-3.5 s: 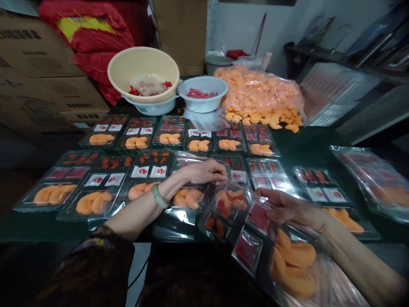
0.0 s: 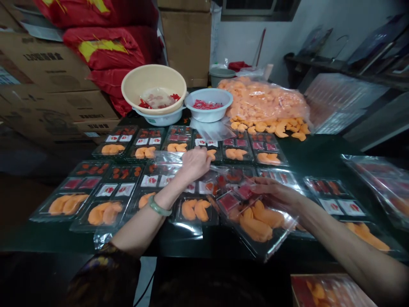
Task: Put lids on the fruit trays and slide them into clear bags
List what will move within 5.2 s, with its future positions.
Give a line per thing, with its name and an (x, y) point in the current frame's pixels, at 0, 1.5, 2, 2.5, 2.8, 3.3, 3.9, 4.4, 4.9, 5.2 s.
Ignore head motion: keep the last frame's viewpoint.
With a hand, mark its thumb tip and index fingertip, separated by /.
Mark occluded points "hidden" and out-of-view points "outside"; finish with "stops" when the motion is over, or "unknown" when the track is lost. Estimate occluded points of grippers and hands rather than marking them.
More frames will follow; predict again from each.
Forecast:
fruit tray with red packets: (251, 211) (261, 174) (287, 187) (289, 203) (291, 216) (286, 213) (315, 241) (310, 234) (313, 244) (340, 258)
clear plastic bag: (189, 171) (241, 202) (241, 194) (240, 188) (240, 187) (240, 186) (253, 189) (258, 196) (243, 181) (246, 175)
left hand: (212, 158)/(207, 156) (241, 198)/(251, 205) (214, 171)/(218, 173) (236, 190)/(240, 174) (227, 176)/(236, 164) (237, 187)/(237, 168) (243, 184)/(256, 179) (251, 181)/(246, 177) (241, 155)/(241, 156) (255, 164)/(252, 167)
right hand: (250, 190)/(248, 188) (264, 160)/(259, 158) (288, 173)/(280, 168) unknown

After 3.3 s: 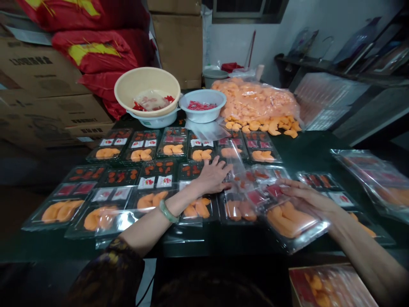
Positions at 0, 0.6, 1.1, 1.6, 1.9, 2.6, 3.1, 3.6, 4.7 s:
fruit tray with red packets: (280, 207) (307, 232) (303, 226) (305, 235) (330, 246) (305, 236) (320, 259) (279, 231) (291, 238)
clear plastic bag: (235, 183) (248, 186) (253, 192) (237, 178) (241, 173) (242, 178) (238, 173) (239, 165) (240, 165)
left hand: (232, 185)/(232, 167) (238, 182)/(251, 176) (246, 179)/(241, 175) (235, 153)/(235, 154) (248, 162)/(246, 165) (235, 189)/(241, 184) (233, 177)/(234, 181) (241, 181)/(234, 178) (232, 176)/(239, 177)
right hand: (280, 192)/(277, 183) (307, 211)/(303, 199) (305, 209)/(301, 199) (309, 211)/(304, 200) (333, 215)/(320, 199) (295, 209)/(289, 202) (318, 226)/(304, 210) (282, 209)/(273, 201) (293, 215)/(283, 208)

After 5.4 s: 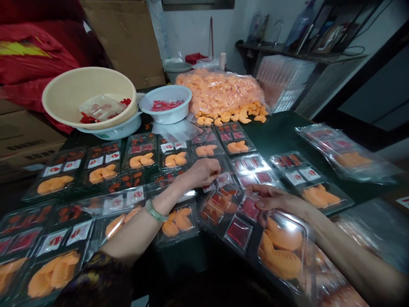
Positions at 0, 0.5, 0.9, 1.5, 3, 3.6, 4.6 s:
fruit tray with red packets: (259, 229) (255, 224) (260, 218) (256, 208) (221, 175) (219, 154) (217, 155)
clear plastic bag: (214, 164) (215, 162) (220, 164) (238, 162) (220, 160) (219, 150) (217, 153)
left hand: (218, 174)/(214, 178) (229, 183)/(230, 187) (216, 174)/(219, 175) (218, 168)/(217, 174) (211, 154)/(215, 155) (219, 163)/(229, 172) (234, 186)/(232, 193)
right hand: (259, 208)/(248, 198) (259, 203)/(246, 178) (265, 199)/(253, 178) (269, 195)/(265, 177) (230, 208)/(237, 175) (229, 174)/(225, 166) (236, 162)/(233, 167)

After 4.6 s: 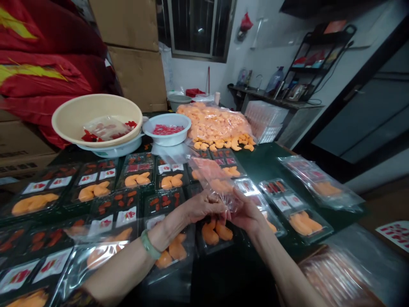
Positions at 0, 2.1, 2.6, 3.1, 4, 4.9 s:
fruit tray with red packets: (214, 179) hidden hidden (328, 180) stops
fruit tray with white packets: (294, 208) (294, 208) (294, 208) (294, 208) (294, 208) (361, 242)
clear plastic bag: (214, 177) hidden hidden (328, 180) stops
clear plastic bag: (112, 247) (116, 254) (171, 203) (187, 177) (242, 205) (238, 200)
right hand: (230, 187)/(228, 191) (134, 239)/(136, 227) (174, 189)/(176, 195) (196, 173)/(197, 181) (294, 200)/(300, 200) (342, 216)/(327, 203)

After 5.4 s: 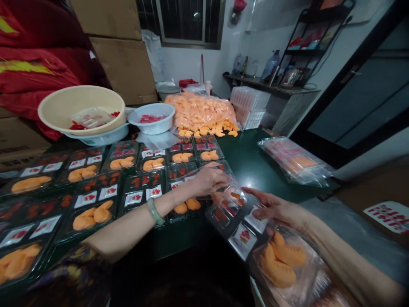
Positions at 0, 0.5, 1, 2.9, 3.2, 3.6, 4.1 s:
fruit tray with white packets: (259, 239) (256, 244) (241, 249) (209, 231) (189, 193) (172, 193) (141, 179)
clear plastic bag: (208, 183) (211, 184) (211, 185) (201, 196) (191, 187) (175, 190) (145, 178)
left hand: (228, 185)/(226, 189) (214, 187)/(219, 189) (201, 182)/(206, 185) (180, 231)/(183, 239) (174, 210)/(176, 218) (163, 206)/(164, 213) (156, 211)/(160, 215)
right hand: (257, 215)/(242, 190) (253, 218)/(236, 192) (241, 221)/(235, 191) (243, 273)/(242, 220) (216, 214)/(226, 208) (192, 216)/(198, 202) (170, 195)/(171, 198)

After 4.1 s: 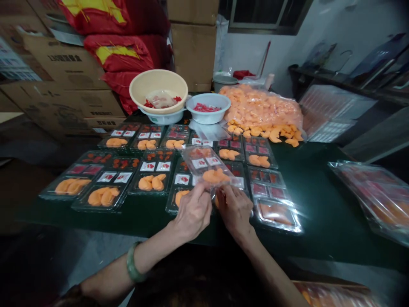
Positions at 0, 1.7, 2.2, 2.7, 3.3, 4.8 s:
fruit tray with white packets: (207, 167) outside (406, 190) (395, 195) stops
fruit tray with red packets: (272, 198) (272, 198) (272, 198) (272, 198) (272, 195) (285, 196)
clear plastic bag: (207, 166) outside (406, 190) (395, 195) stops
left hand: (208, 200)/(210, 205) (225, 199)/(225, 206) (230, 196)/(228, 203) (253, 201)/(257, 196) (261, 211)/(260, 198) (212, 134)/(212, 136)
right hand: (220, 189)/(219, 192) (402, 195)/(393, 199) unknown

